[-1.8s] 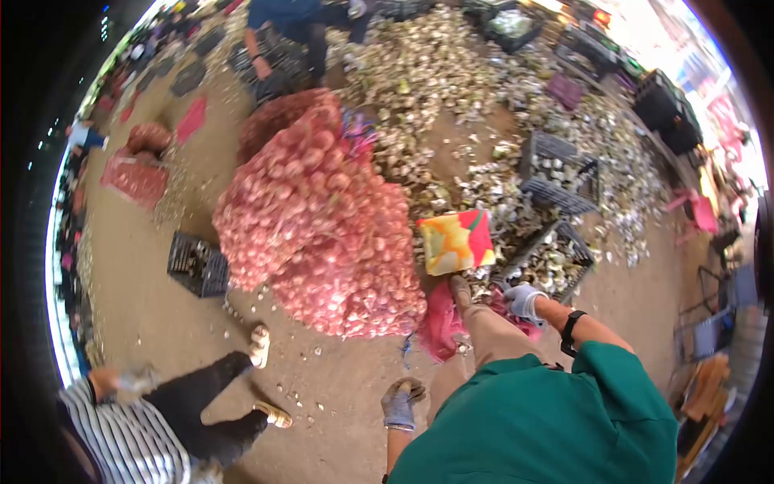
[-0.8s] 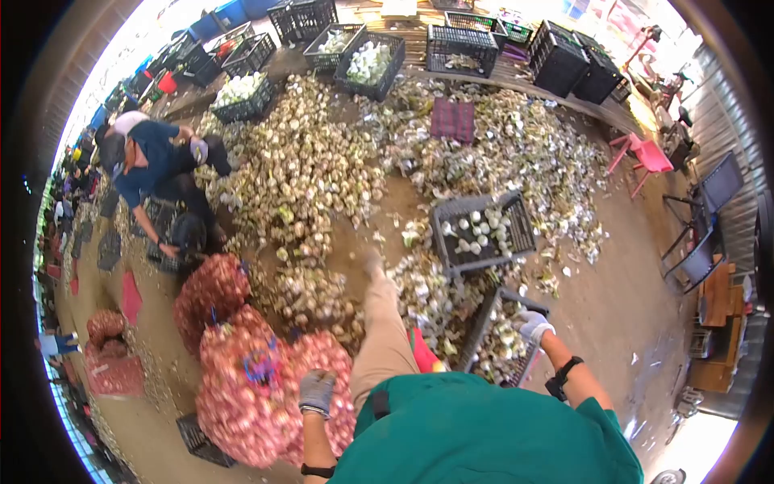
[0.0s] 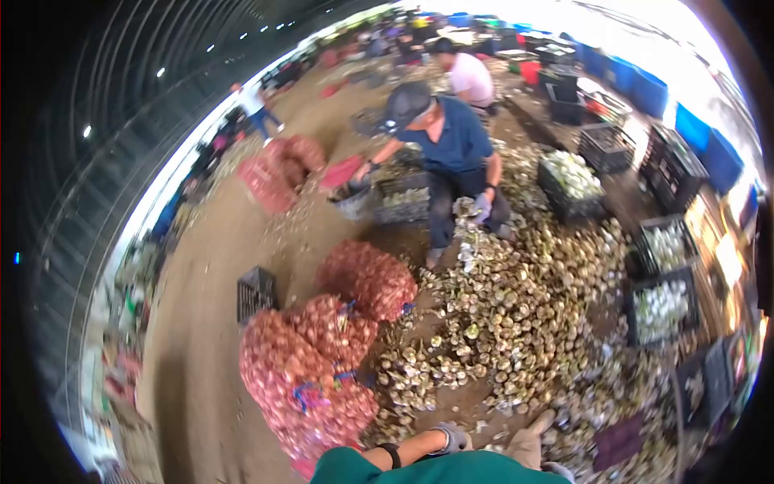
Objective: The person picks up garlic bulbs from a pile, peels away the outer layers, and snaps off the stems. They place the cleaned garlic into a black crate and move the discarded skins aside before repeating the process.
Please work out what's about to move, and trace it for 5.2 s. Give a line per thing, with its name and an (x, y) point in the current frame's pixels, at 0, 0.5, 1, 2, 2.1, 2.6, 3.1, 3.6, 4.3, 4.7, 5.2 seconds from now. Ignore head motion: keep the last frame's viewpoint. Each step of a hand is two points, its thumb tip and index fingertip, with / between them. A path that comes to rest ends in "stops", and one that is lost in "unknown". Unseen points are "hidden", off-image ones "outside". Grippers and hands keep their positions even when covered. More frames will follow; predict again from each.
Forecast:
garlic bulb with green stem: hidden hidden hidden (575, 363) (582, 367) (600, 394) (619, 412) (609, 415) (591, 413) (592, 414) (588, 409)
left hand: (454, 454)/(458, 449) (462, 463)/(459, 461) (538, 473)/(538, 474) (574, 381)/(569, 383) (580, 385)/(574, 387) (607, 400)/(597, 390) (624, 416)/(623, 411) (614, 420)/(609, 414) (598, 415)/(585, 413) (595, 418)/(589, 414) (596, 411)/(589, 405)
right hand: (540, 478)/(542, 466) (590, 448)/(586, 447) (628, 429)/(620, 434) (581, 365)/(582, 360) (584, 367)/(585, 362) (602, 384)/(601, 385) (624, 405)/(621, 394) (618, 408)/(612, 401) (596, 406)/(591, 401) stops

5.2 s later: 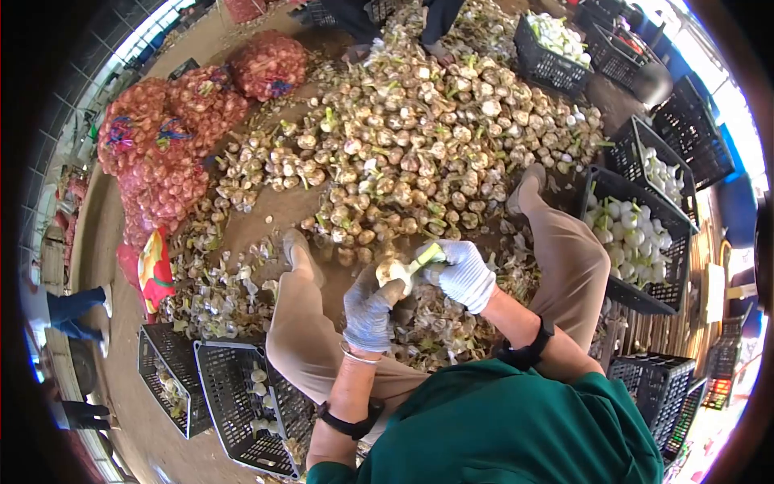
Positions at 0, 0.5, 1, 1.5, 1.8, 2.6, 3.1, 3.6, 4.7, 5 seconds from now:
garlic bulb with green stem: (393, 275) (397, 259) (411, 274) (433, 265) (434, 250) (413, 301) (414, 300) (415, 300) (396, 317) (398, 324)
garlic bulb with green stem: hidden hidden hidden hidden hidden (449, 215) (408, 245) (409, 267) (411, 284) (425, 285)
left hand: (394, 279)/(396, 266) (387, 258)/(406, 250) (399, 271)/(416, 265) (397, 268)/(386, 252) (435, 314)/(438, 307) (421, 283)/(425, 280) (406, 273)/(397, 238) (421, 272)/(419, 265) (395, 275)/(415, 284) (410, 289)/(420, 285)
right hand: (420, 273)/(416, 261) (429, 250)/(422, 235) (431, 247)/(422, 223) (438, 240)/(434, 242) (449, 229)/(447, 229) (443, 228)/(449, 219) (439, 247)/(437, 245) (423, 256)/(420, 232) (427, 264)/(419, 258) (429, 259)/(419, 245)

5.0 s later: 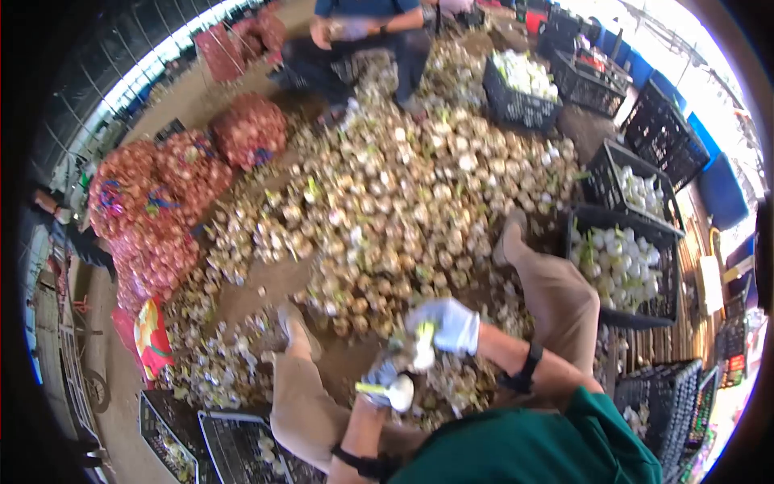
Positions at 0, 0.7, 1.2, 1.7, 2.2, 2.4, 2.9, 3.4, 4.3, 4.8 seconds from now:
garlic bulb with green stem: (399, 392) (419, 379) (418, 375) (417, 371) (417, 367) (410, 370) (414, 367) (416, 375) (624, 257) hidden
garlic bulb with green stem: (421, 355) (435, 331) (439, 307) (420, 324) (418, 320) (427, 314) (424, 321) (437, 334) (628, 246) hidden
left hand: (407, 360)/(416, 354) (425, 348)/(427, 343) (415, 371)/(401, 362) (419, 333)/(417, 335) (415, 335)/(415, 334) (405, 338)/(406, 339) (408, 339)/(408, 339) (420, 334)/(421, 335) (426, 373)/(414, 368) (426, 356)/(417, 352)
right hand: (421, 329)/(411, 317) (434, 308)/(426, 302) (454, 290)/(455, 295) (433, 317)/(434, 314) (436, 322)/(436, 317) (449, 303)/(448, 305) (446, 311)/(446, 313) (459, 312)/(459, 319) (622, 253)/(619, 242) (444, 291)/(445, 288)

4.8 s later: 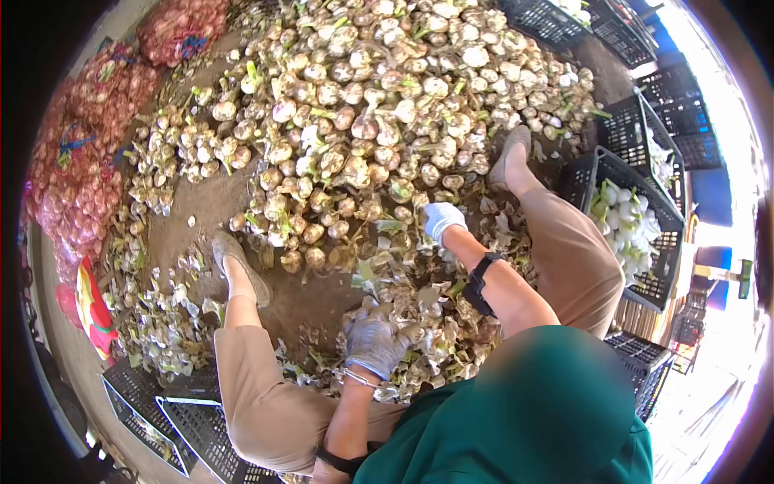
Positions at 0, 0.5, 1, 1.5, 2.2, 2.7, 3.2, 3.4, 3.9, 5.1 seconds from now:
small garlic bulb with stem: (421, 203) (398, 313) (396, 329) (399, 333) (391, 343) (384, 339) (385, 329) (402, 330) (426, 280) hidden
left hand: (412, 327)/(399, 317) (412, 328)/(391, 287) (418, 343)/(392, 308) (419, 341)/(399, 318) (383, 351)/(392, 319) (399, 351)/(383, 317) (376, 327)/(388, 301) (396, 333)/(395, 301) (341, 370)/(332, 367) (374, 325)/(374, 313)
right hand: (428, 220)/(427, 214) (423, 299)/(412, 290) (418, 322)/(410, 284) (426, 336)/(406, 308) (425, 327)/(412, 316) (416, 338)/(401, 326) (421, 311)/(415, 280) (416, 316)/(410, 300) (441, 265)/(436, 268) (402, 303)/(403, 295)

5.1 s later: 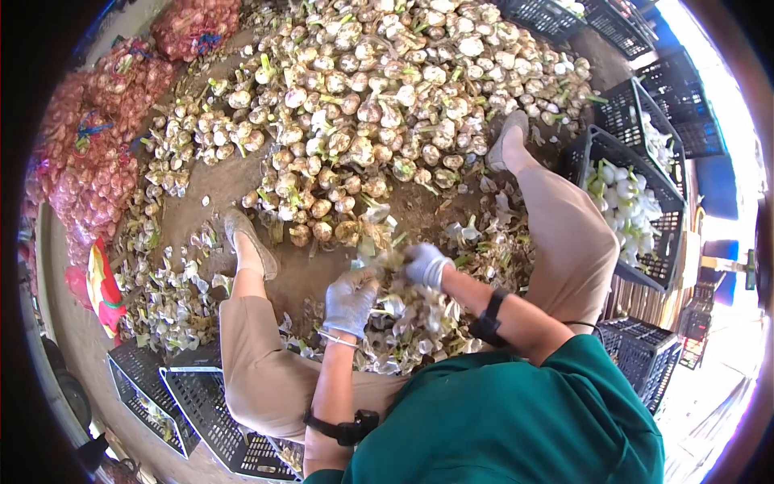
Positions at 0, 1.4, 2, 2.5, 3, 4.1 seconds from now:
small garlic bulb with stem: hidden hidden (410, 325) (402, 329) (395, 333) (378, 336)
small garlic bulb with stem: (393, 261) (406, 290) (427, 287) (413, 284) (402, 299) (440, 230)
left hand: (374, 284)/(374, 273) (436, 300)/(407, 271) (411, 292)/(420, 275) (429, 303)/(401, 264) (394, 307)/(406, 288) (390, 317)/(390, 301)
right hand: (403, 269)/(404, 264) (415, 273)/(411, 233) (448, 279)/(420, 252) (433, 292)/(418, 263) (437, 279)/(416, 268) (456, 211)/(450, 215)

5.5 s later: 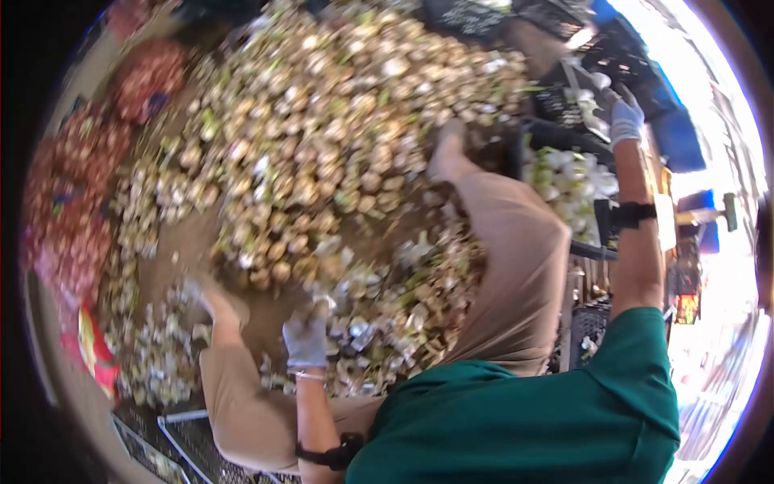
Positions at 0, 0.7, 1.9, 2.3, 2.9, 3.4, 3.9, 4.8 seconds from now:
garlic bulb with pale stem: hidden hidden (327, 312) (328, 319) (324, 316) (312, 305) (313, 314) (323, 298)
left hand: (323, 305)/(321, 307) (289, 307)/(285, 297) (345, 319)/(317, 302) (322, 328)/(320, 300) (299, 312)/(318, 299) (298, 307)/(317, 298) (304, 321)/(316, 300) (332, 312)/(318, 283)
right hand: (600, 92)/(593, 84) (372, 257)/(361, 242) (337, 300)/(324, 266) (339, 302)/(318, 269) (343, 295)/(328, 289) (334, 302)/(329, 292) (337, 306)/(330, 302) (342, 306)/(329, 288)

